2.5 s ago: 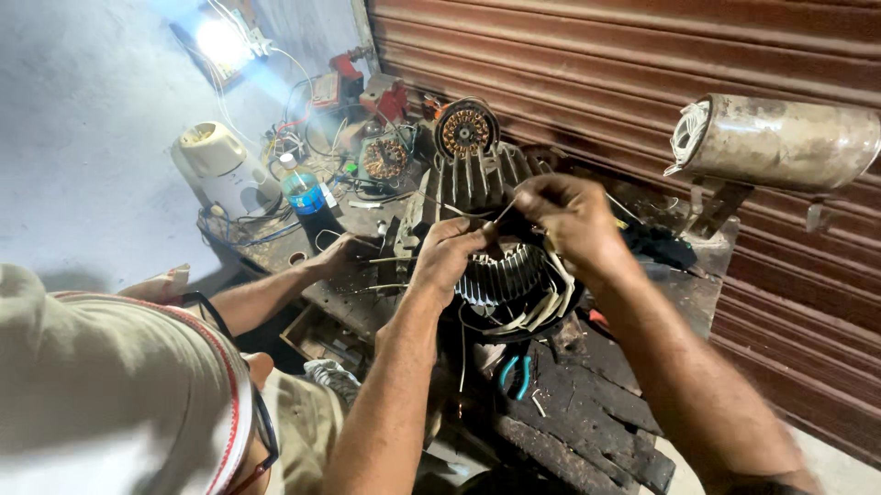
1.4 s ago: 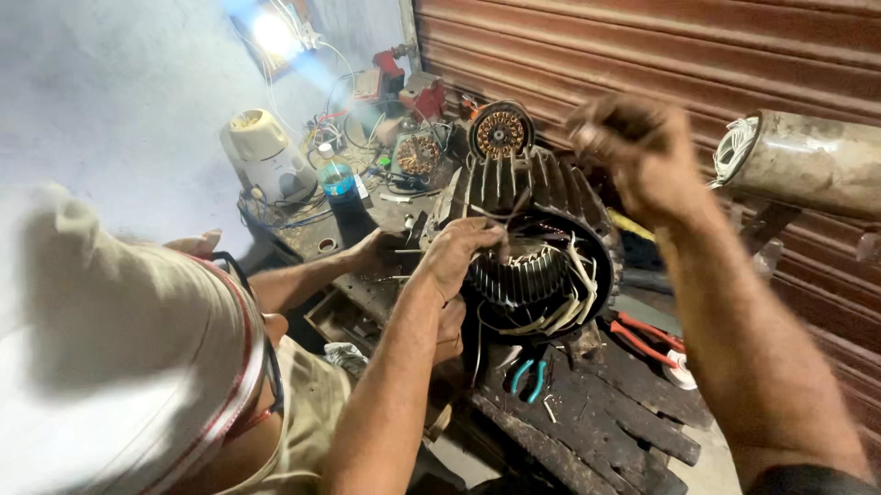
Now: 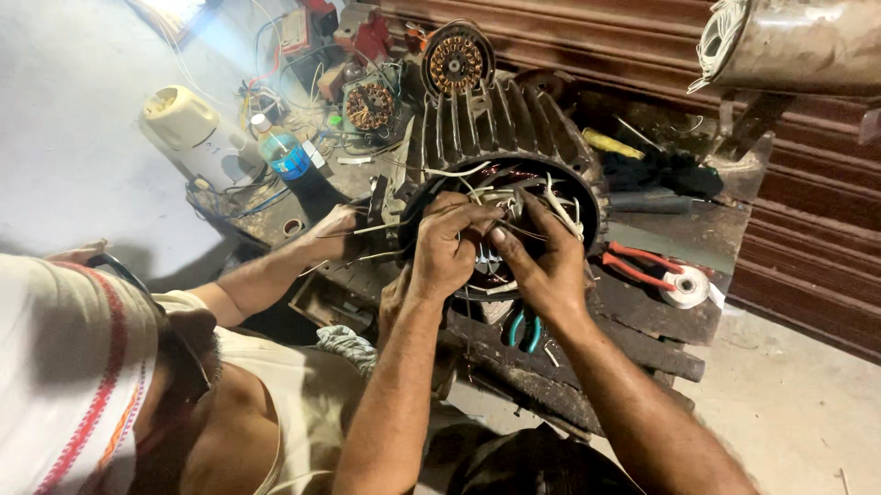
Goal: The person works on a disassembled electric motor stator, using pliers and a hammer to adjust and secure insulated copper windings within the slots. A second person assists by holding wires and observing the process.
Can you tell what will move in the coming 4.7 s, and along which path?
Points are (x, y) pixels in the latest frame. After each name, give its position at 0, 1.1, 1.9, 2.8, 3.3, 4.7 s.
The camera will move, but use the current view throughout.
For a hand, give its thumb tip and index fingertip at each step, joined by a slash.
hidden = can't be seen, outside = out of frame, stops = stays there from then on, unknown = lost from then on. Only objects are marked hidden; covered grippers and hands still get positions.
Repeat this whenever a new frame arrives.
small scraping knife: (501, 228) (513, 243) (503, 238) (575, 317) (615, 335) (506, 201)
white-sleeved copper lead wire: (485, 214) (485, 224) (484, 221) (486, 221) (428, 187) (486, 189)
left hand: (476, 226)/(495, 212) (473, 229)/(490, 215) (465, 232)/(488, 218) (496, 236)/(496, 219) (414, 190)/(433, 188) (493, 213)/(499, 200)
right hand: (501, 235)/(518, 197) (516, 241)/(525, 229) (515, 250)/(525, 245) (579, 322)/(583, 312) (613, 346)/(617, 342) (512, 209)/(514, 194)

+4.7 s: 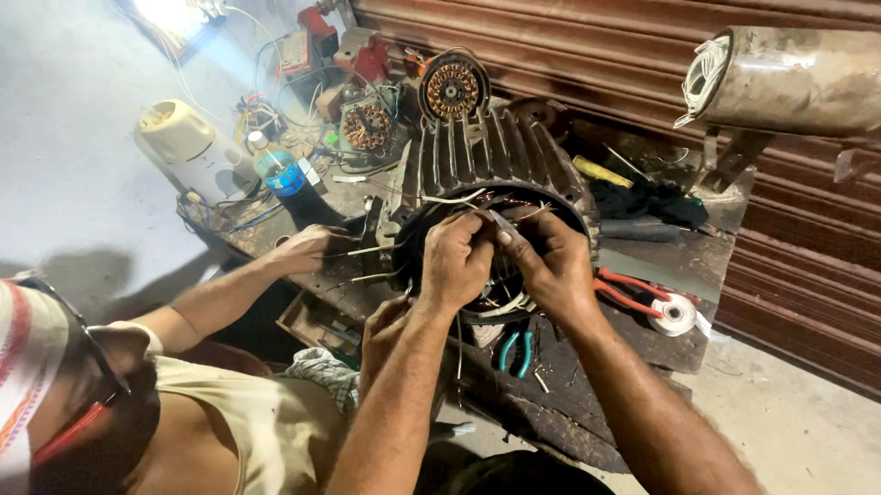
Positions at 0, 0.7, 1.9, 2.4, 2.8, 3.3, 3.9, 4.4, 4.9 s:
small scraping knife: (501, 224) (540, 230) (612, 330) (616, 336) (604, 348) (615, 342) stops
white-sleeved copper lead wire: (482, 212) (506, 219) (419, 238) (421, 256) (453, 227) (425, 239) (439, 235) (425, 238) (425, 238)
left hand: (487, 236)/(494, 223) (498, 230)/(498, 218) (387, 247)/(400, 234) (398, 268)/(388, 266) (451, 244)/(437, 226) (397, 261)/(396, 247) (396, 253)/(405, 247) (459, 275)/(404, 232) (442, 277)/(442, 249)
right hand: (506, 233)/(508, 217) (553, 222)/(556, 216) (617, 336)/(614, 353) (624, 352)/(617, 354) (611, 365)/(605, 366) (622, 358)/(621, 360) (617, 354)/(616, 356) stops

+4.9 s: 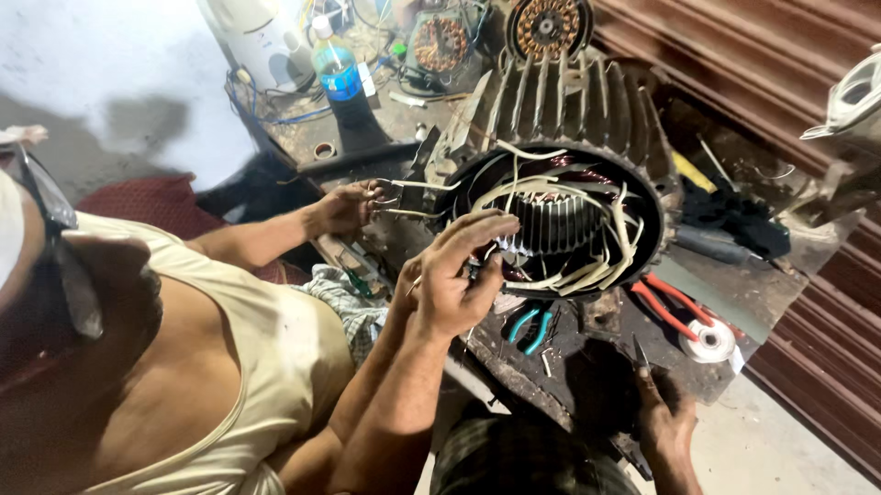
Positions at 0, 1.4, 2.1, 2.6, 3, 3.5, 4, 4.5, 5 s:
small scraping knife: (640, 355) (674, 334) (654, 337) (638, 349) (586, 269) (510, 216) (555, 252) (560, 284) (546, 302)
white-sleeved copper lead wire: (487, 199) (487, 199) (487, 199) (482, 204) (502, 195) (511, 199) (519, 202) (525, 211) (514, 212)
left hand: (499, 250)/(512, 221) (503, 352)/(503, 343) (467, 267)/(446, 227) (452, 206)/(452, 181) (490, 213)/(496, 195) (478, 222)/(498, 196) (496, 221)/(507, 210) (501, 231)/(518, 216) (511, 226)/(519, 223)
right hand: (644, 373)/(641, 372) (671, 340)/(667, 341) (649, 351)/(640, 357) (640, 360)/(625, 357) (578, 282)/(596, 280) (503, 226)/(521, 213) (549, 252)/(573, 233) (559, 269)/(581, 265) (555, 290)/(569, 297)

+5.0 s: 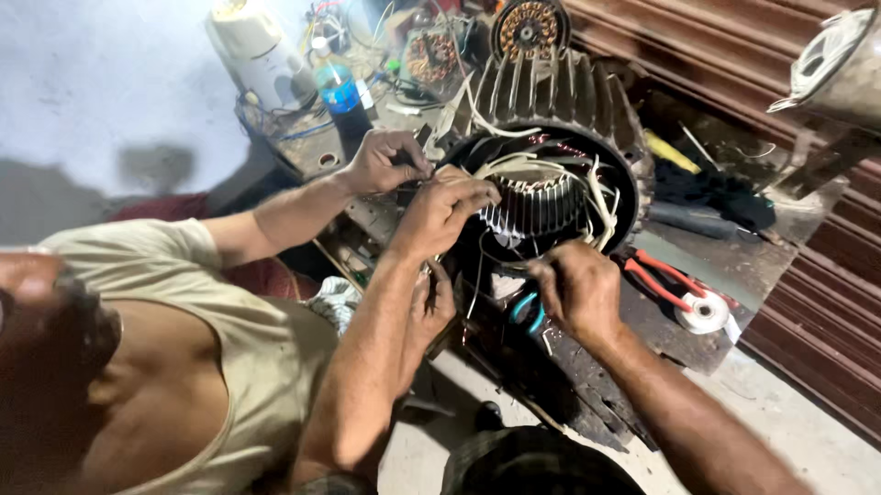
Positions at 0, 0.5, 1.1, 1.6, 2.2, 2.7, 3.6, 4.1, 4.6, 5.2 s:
small scraping knife: (523, 265) (545, 255) (544, 250) (554, 250) (493, 179) (507, 185) (590, 217) (570, 221) (572, 232) (525, 229)
white-sleeved copper lead wire: (493, 190) (501, 184) (509, 184) (499, 182) (488, 173) (507, 178) (508, 176) (508, 180) (509, 185) (499, 185)
left hand: (487, 199)/(495, 196) (493, 194)/(502, 185) (498, 193)/(505, 186) (486, 185)/(491, 182) (475, 191)/(485, 176) (497, 188)/(500, 184) (498, 181)/(499, 181) (497, 184)/(498, 179) (493, 188)/(495, 187) (488, 183)/(490, 179)
right hand: (530, 253)/(545, 259) (542, 246)/(534, 256) (528, 249)/(523, 259) (558, 255)/(541, 256) (504, 192)/(503, 182) (514, 207)/(520, 198) (578, 223)/(583, 211) (560, 235)/(565, 226) (565, 234)/(567, 229) (528, 229)/(536, 212)

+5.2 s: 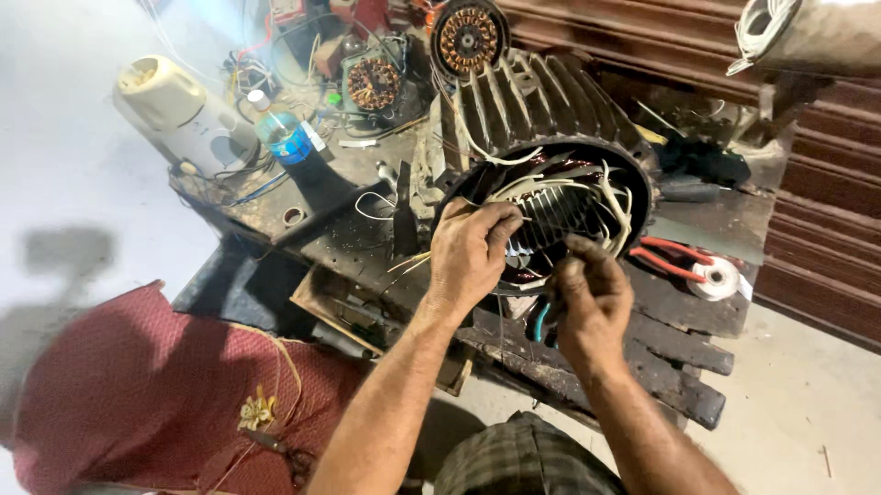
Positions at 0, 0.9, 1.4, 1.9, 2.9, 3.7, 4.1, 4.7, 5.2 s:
small scraping knife: (562, 256) (521, 235) (527, 266) (518, 259) (501, 247) (521, 267) (512, 248) (537, 258) (521, 245)
white-sleeved copper lead wire: (515, 214) (501, 221) (486, 217) (500, 219) (493, 234) (501, 239) (498, 231) (504, 245) (503, 227)
left hand: (514, 219)/(514, 214) (502, 229)/(502, 223) (482, 221)/(486, 237) (488, 233)/(504, 244) (479, 244)/(496, 235) (495, 243)/(505, 236) (484, 243)/(507, 233) (502, 244)/(509, 237) (482, 249)/(504, 239)
right hand: (566, 255)/(566, 236) (531, 247)/(532, 238) (531, 288)/(535, 268) (642, 232)/(635, 223) (497, 246)/(514, 216) (530, 279)/(537, 250) (514, 270)/(521, 239) (544, 254)/(549, 247) (532, 242)/(556, 242)

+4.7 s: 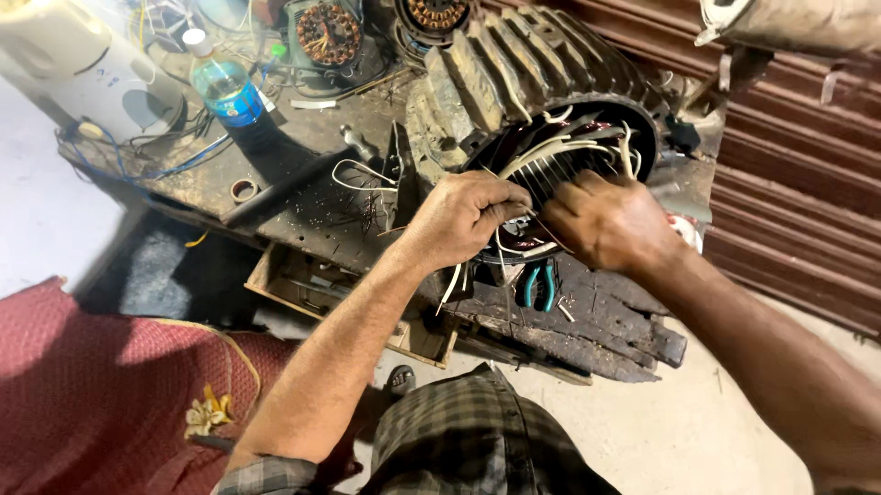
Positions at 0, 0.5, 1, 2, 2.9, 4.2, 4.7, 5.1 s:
small scraping knife: (542, 223) (533, 209) (538, 208) (541, 221) (592, 225) (555, 230) (573, 239) (597, 252)
white-sleeved copper lead wire: (523, 209) (515, 190) (513, 192) (528, 205) (539, 161) (524, 203) (531, 207) (522, 209)
left hand: (522, 208)/(528, 201) (492, 214)/(516, 203) (490, 216)/(514, 201) (501, 213)/(527, 198) (534, 185)/(517, 189) (519, 207)/(519, 202) (518, 209)/(520, 206) (515, 205)/(510, 204)
right hand: (551, 218)/(554, 211) (548, 205)/(568, 206) (574, 203)/(602, 222) (543, 225)/(525, 242) (599, 250)/(594, 230) (555, 241)/(565, 217) (570, 263)/(583, 238) (578, 262)/(571, 249)

